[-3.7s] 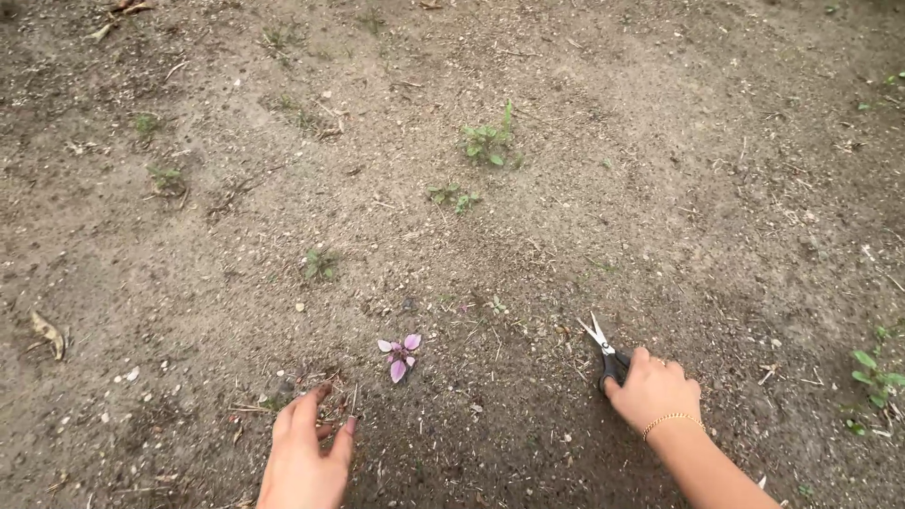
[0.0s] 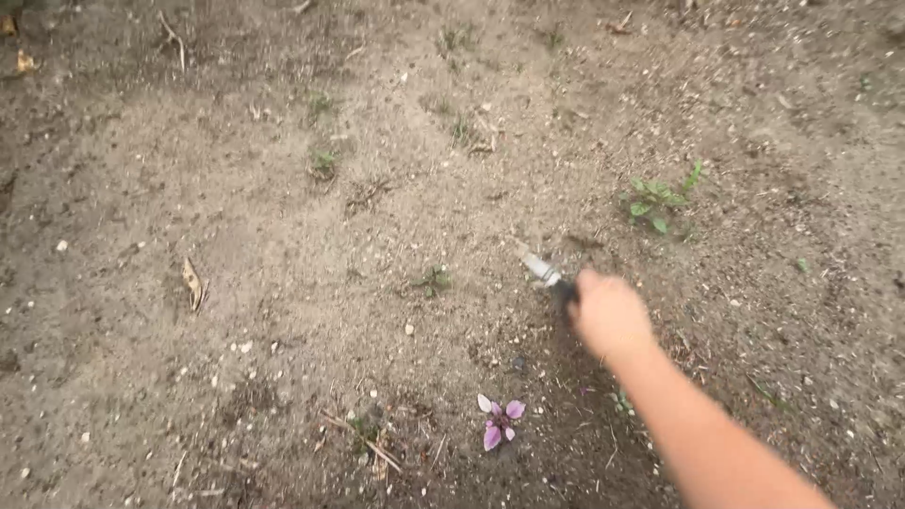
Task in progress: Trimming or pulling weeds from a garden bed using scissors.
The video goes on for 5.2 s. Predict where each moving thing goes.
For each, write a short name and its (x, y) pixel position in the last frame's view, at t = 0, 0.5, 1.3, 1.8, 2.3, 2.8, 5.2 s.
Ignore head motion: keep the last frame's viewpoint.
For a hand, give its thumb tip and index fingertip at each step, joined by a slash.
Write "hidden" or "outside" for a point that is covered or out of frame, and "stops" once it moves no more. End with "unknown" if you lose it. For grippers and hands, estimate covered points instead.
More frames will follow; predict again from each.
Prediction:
black-handled scissors: (554, 280) (567, 439) outside outside outside outside outside
right hand: (577, 305)/(593, 299) (596, 479)/(607, 440) outside outside outside outside outside

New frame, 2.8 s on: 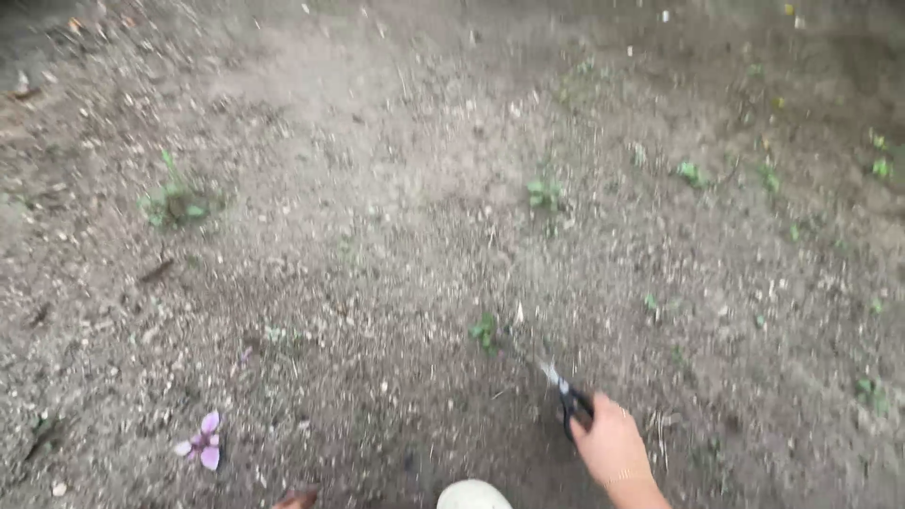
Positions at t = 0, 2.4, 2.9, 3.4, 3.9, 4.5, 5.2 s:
black-handled scissors: (564, 389) (553, 257) (544, 276) (539, 275) (636, 328) (618, 320) (670, 389)
right hand: (576, 422)/(590, 407) (564, 273)/(580, 266) (562, 291)/(568, 283) (552, 294)/(560, 284) (630, 349)/(659, 350) (629, 342)/(644, 335) (673, 418)/(700, 410)

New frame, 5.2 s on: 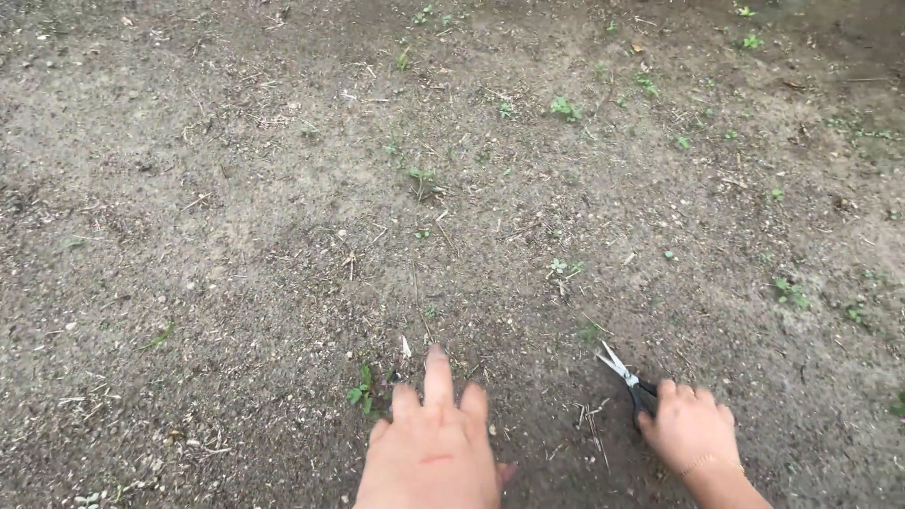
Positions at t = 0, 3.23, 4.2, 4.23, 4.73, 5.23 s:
black-handled scissors: (632, 382) (509, 212) (490, 227) (483, 226) outside outside
right hand: (643, 418)/(669, 397) (513, 233)/(532, 223) (509, 249)/(523, 238) (499, 251)/(512, 239) outside/(130, 494) outside

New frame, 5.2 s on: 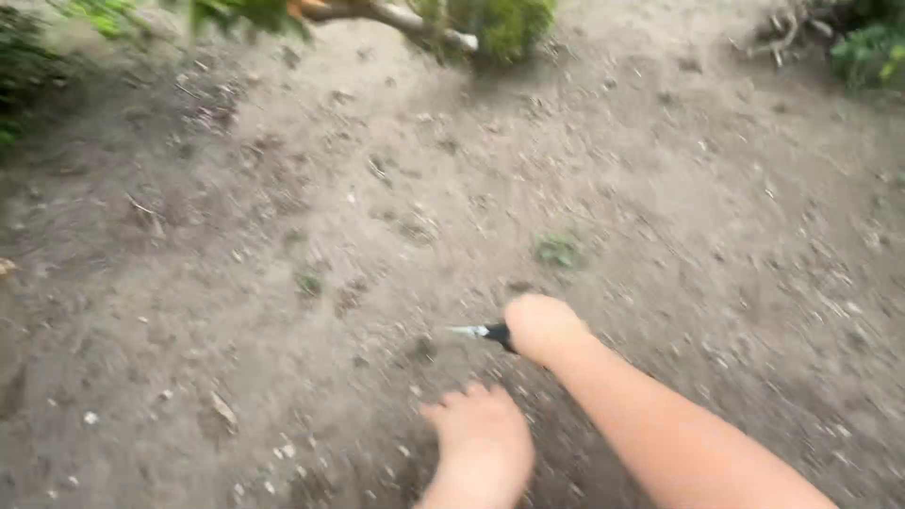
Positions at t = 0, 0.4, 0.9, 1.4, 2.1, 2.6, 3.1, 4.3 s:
black-handled scissors: (486, 332) (368, 319) (364, 299) (379, 267) (362, 276) (398, 273) (396, 299) (316, 312)
left hand: (509, 434)/(490, 416) (435, 417)/(421, 400) (296, 453)/(266, 430) unknown
right hand: (513, 345)/(517, 342) (399, 317)/(404, 309) (385, 296)/(391, 287) (391, 280)/(400, 263) (376, 282)/(381, 273) (413, 275)/(411, 267) (406, 301)/(404, 291) (343, 320)/(348, 300)

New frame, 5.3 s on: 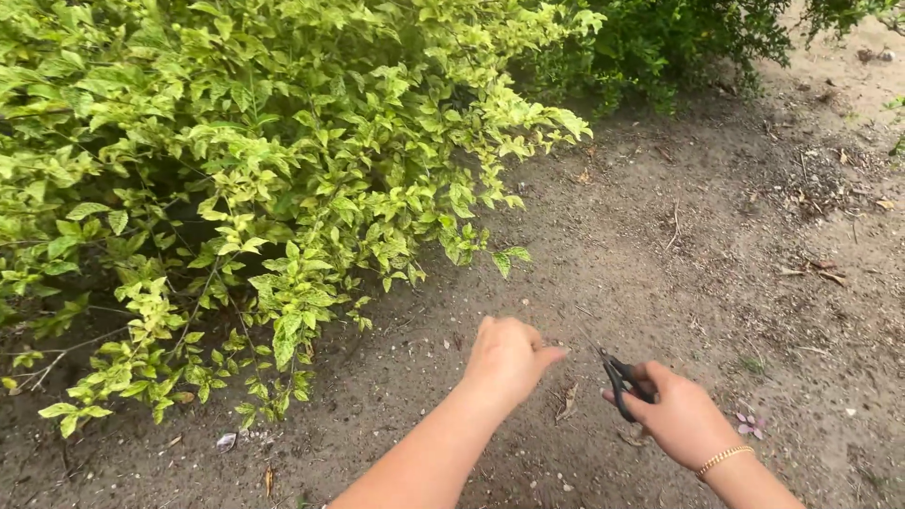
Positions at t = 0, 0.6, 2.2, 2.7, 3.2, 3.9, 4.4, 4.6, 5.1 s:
black-handled scissors: (611, 368) (584, 366) outside outside outside outside outside outside outside
left hand: (556, 347)/(536, 355) (560, 369)/(509, 329) (553, 429)/(568, 402) unknown
right hand: (610, 396)/(635, 385) (595, 391)/(599, 380) outside outside outside outside outside outside outside

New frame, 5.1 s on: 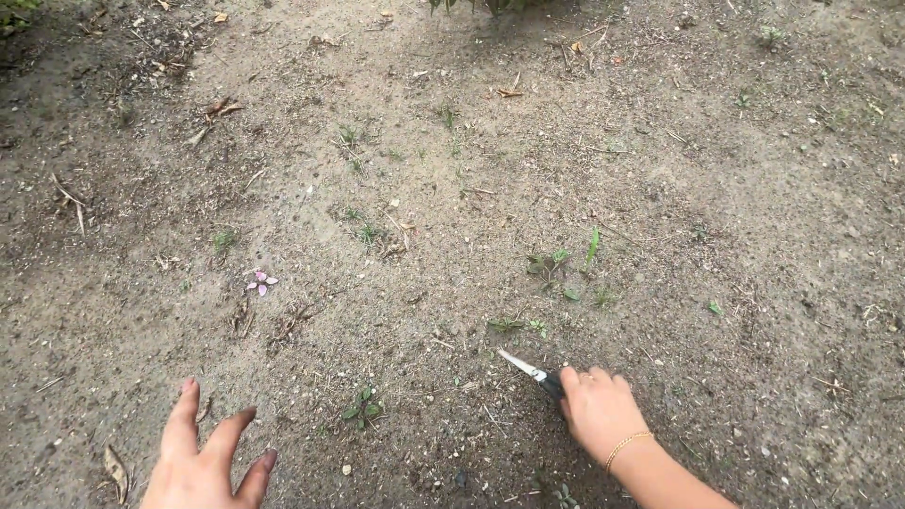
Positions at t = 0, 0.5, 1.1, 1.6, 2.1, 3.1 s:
black-handled scissors: (542, 378) (515, 378) (592, 357) (590, 326) (631, 344) (600, 291)
left hand: (268, 457)/(245, 408) (274, 450)/(252, 399) (293, 439)/(272, 396) (299, 438)/(280, 397) (310, 437)/(291, 396) (269, 432)/(273, 414)
right hand: (565, 406)/(574, 387) (537, 403)/(547, 388) (604, 384)/(618, 370) (600, 354)/(621, 338) (635, 375)/(666, 354) (612, 315)/(626, 305)

